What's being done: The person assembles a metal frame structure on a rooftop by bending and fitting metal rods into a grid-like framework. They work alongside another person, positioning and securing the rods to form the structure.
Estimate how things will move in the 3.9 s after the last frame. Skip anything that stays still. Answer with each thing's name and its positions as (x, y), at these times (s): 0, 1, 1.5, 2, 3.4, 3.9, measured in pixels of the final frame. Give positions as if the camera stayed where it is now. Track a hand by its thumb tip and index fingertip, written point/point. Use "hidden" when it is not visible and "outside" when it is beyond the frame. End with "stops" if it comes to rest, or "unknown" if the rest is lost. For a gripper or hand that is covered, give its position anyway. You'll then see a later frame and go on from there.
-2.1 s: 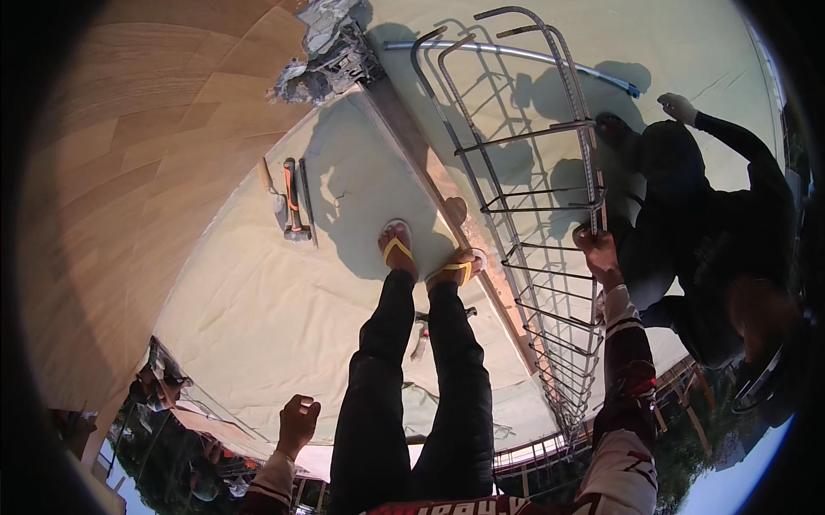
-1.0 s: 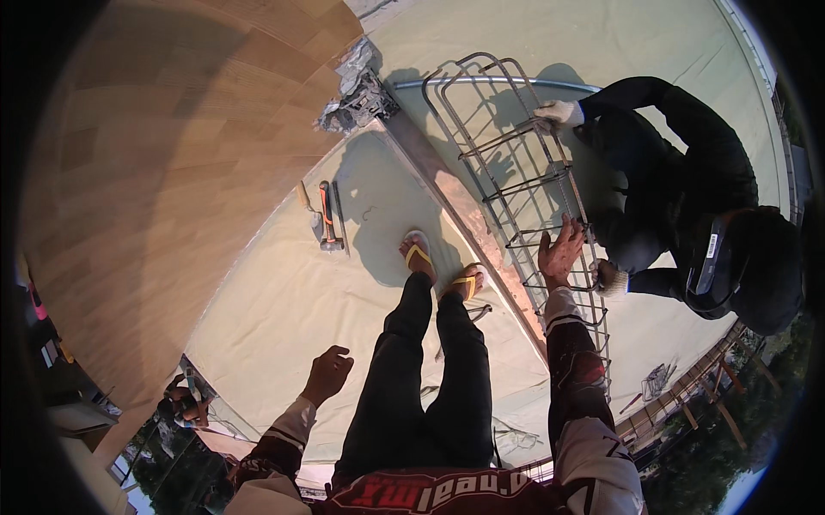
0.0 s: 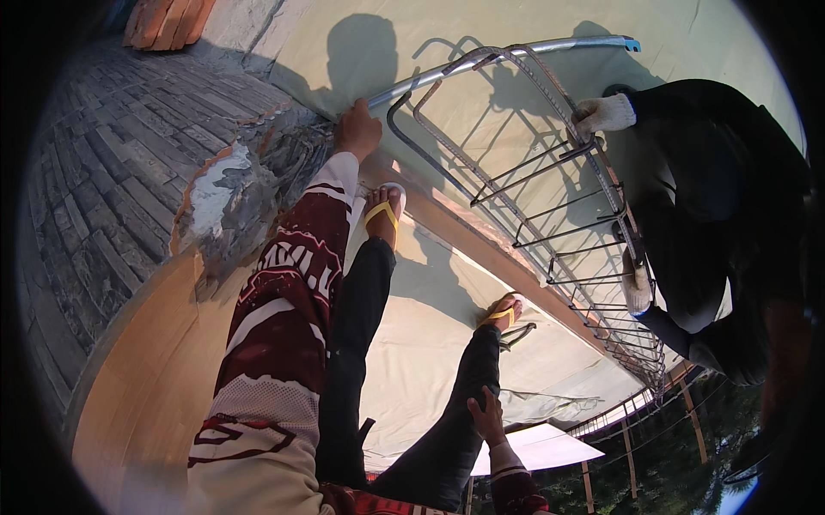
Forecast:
long silver metal pipe: (483, 59) (459, 3) (514, 217) outside hidden hidden
left hand: (376, 117)/(363, 104) (370, 30)/(364, 25) (514, 424)/(489, 431) outside (327, 445)/(316, 427) unknown
right hand: (468, 402)/(485, 388) (493, 404)/(501, 395) (542, 420)/(545, 404) (470, 486)/(461, 437) unknown

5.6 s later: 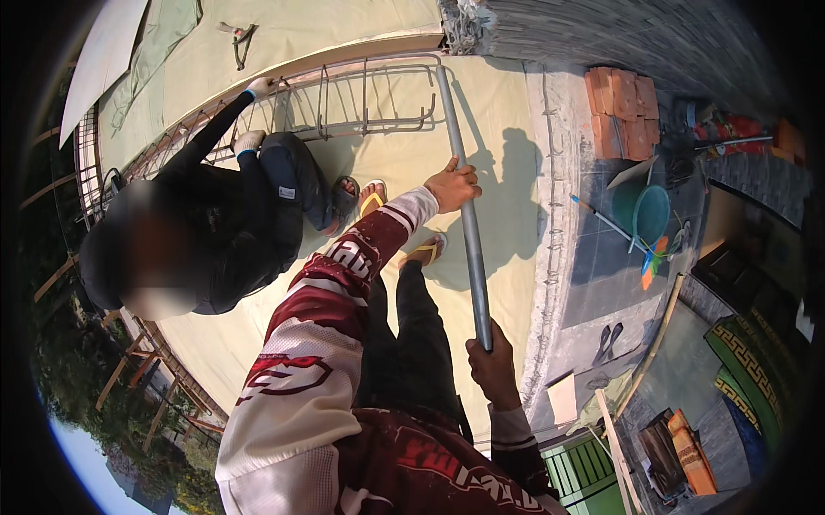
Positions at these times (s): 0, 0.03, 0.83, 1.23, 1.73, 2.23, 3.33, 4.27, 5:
long silver metal pipe: (468, 206) (466, 203) (476, 131) (492, 123) (493, 138) (506, 133) (488, 141) (521, 124) (509, 103)
left hand: (459, 197)/(470, 194) (458, 195)/(469, 193) (493, 167)/(495, 164) (510, 161)/(511, 156) (525, 218)/(526, 209) (540, 194)/(539, 191) (521, 215)/(522, 210) (546, 219)/(549, 207) (398, 160)/(385, 141)
right hand: (471, 344)/(472, 326) (468, 342)/(470, 324) (512, 284)/(526, 285) (553, 256)/(563, 259) (540, 264)/(549, 264) (565, 232)/(572, 232) (541, 254)/(546, 251) (547, 286)/(589, 244) (582, 263)/(596, 240)

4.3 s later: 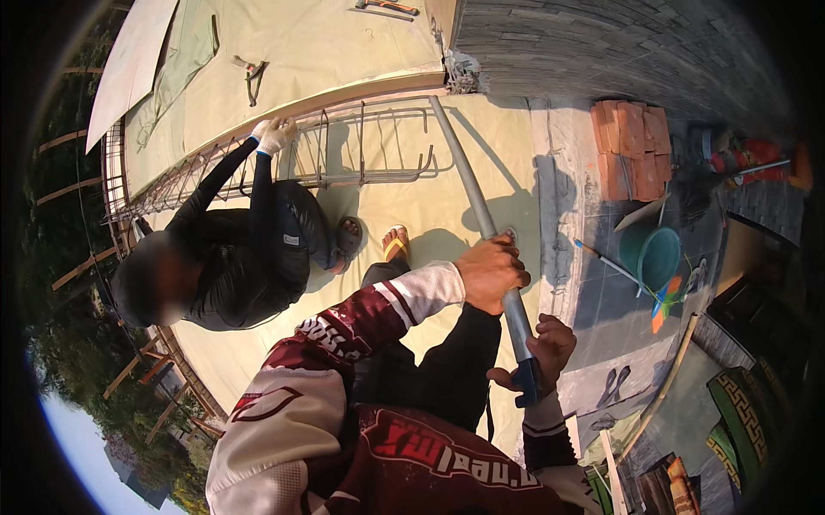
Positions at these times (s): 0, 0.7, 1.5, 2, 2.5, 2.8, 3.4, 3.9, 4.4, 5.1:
long silver metal pipe: (477, 200) (458, 181) (462, 163) (464, 154) (491, 118) (521, 120) (545, 113) (547, 113) (552, 142) (522, 101)
long rebar cage: (277, 154) (277, 154) (286, 163) (288, 162) (275, 155) (287, 149) (296, 142) (290, 141) (298, 144) (412, 126)
left hand: (505, 298)/(507, 286) (386, 217)/(375, 197) (339, 172)/(351, 177) (327, 173)/(342, 179) (319, 143)/(335, 162) (326, 139)/(342, 160) (332, 124)/(344, 147) (328, 122)/(340, 144) (326, 127)/(336, 150) (612, 112)/(602, 84)
right hand: (483, 373)/(532, 336) (507, 364)/(529, 340) unknown

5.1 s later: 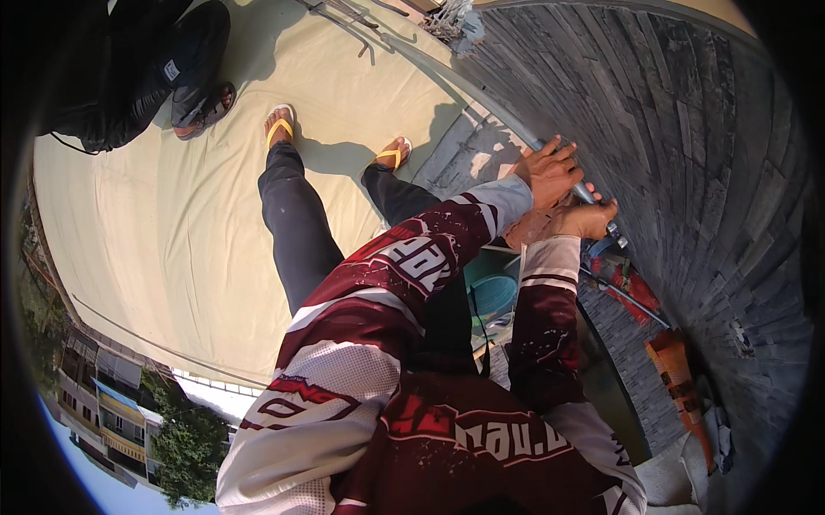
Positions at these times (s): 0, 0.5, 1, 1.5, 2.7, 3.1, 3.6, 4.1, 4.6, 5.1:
long silver metal pipe: (487, 103) (482, 127) (475, 122) (477, 112) (465, 110) (489, 107) (507, 151) (466, 245) (433, 228) (409, 190)
left hand: (557, 192)/(574, 166) (534, 209)/(538, 205) (534, 209)/(534, 209) (547, 205)/(544, 204) (536, 199)/(546, 186) (552, 197)/(556, 185) (561, 260)/(564, 255) (329, 242)/(328, 227) (215, 300)/(209, 288) (198, 317)/(177, 291)
right hand: (613, 200)/(604, 198) (578, 264)/(604, 241) (550, 248)/(563, 240) (561, 232)/(570, 227) (548, 209)/(554, 193) (571, 226)/(579, 215) (577, 315)/(587, 304) (458, 376)/(458, 374) (380, 309)/(385, 305) (346, 264)/(355, 262)

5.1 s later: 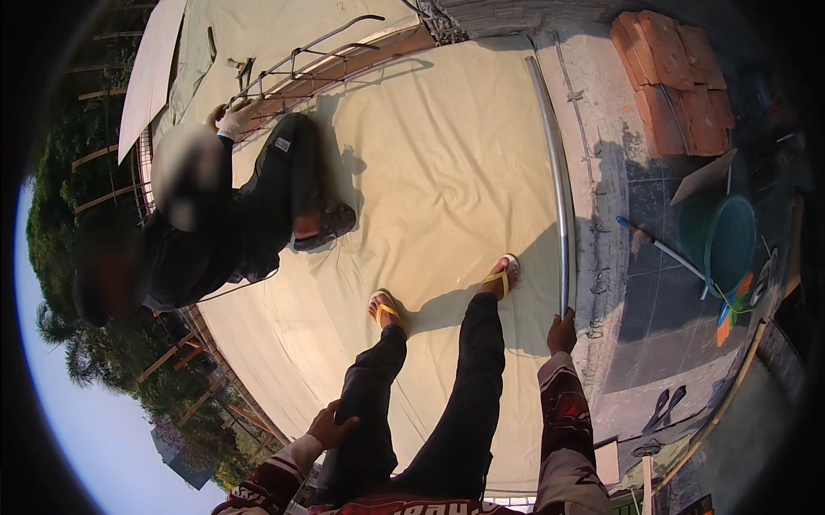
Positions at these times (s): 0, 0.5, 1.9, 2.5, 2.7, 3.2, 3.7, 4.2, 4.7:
long silver metal pipe: (561, 180) (532, 158) stops
left hand: (360, 421)/(339, 399) (343, 411)/(322, 383) (277, 397)/(283, 395) (303, 416)/(309, 415) (276, 405)/(281, 404) (227, 379)/(233, 378) (230, 377)/(236, 378) (169, 299)/(173, 299) (127, 227)/(131, 227)
right hand: (557, 316)/(568, 308) (526, 341)/(546, 328) (450, 193)/(471, 174) (334, 223)/(352, 203) (309, 289)/(324, 274) (231, 329)/(239, 313) (205, 292)/(210, 282) (150, 223)/(152, 216) (157, 257)/(165, 257)

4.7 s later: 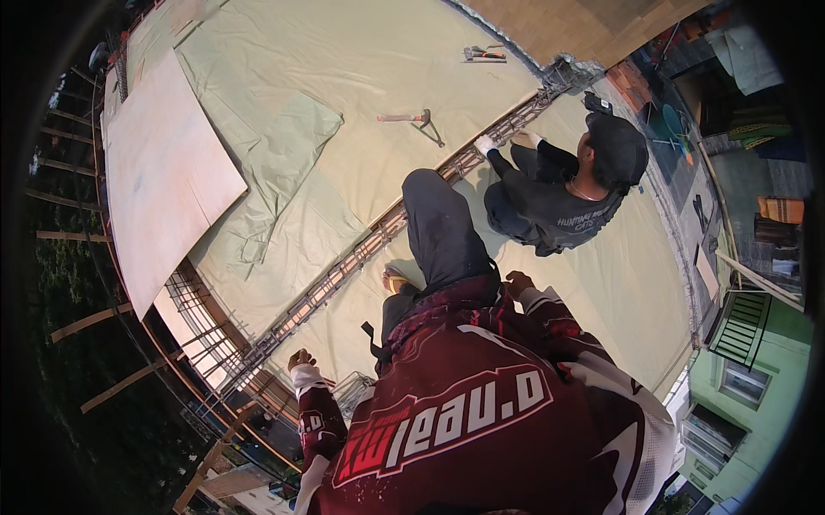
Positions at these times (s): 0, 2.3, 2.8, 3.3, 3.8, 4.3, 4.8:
left hand: (303, 348)/(304, 350) outside outside outside outside outside (539, 52)/(537, 52)
right hand: (500, 284)/(506, 280) (445, 49)/(451, 59) (488, 44)/(491, 54) (499, 25)/(496, 32) (521, 32)/(512, 34) (523, 13)/(517, 15) (514, 95)/(509, 97)

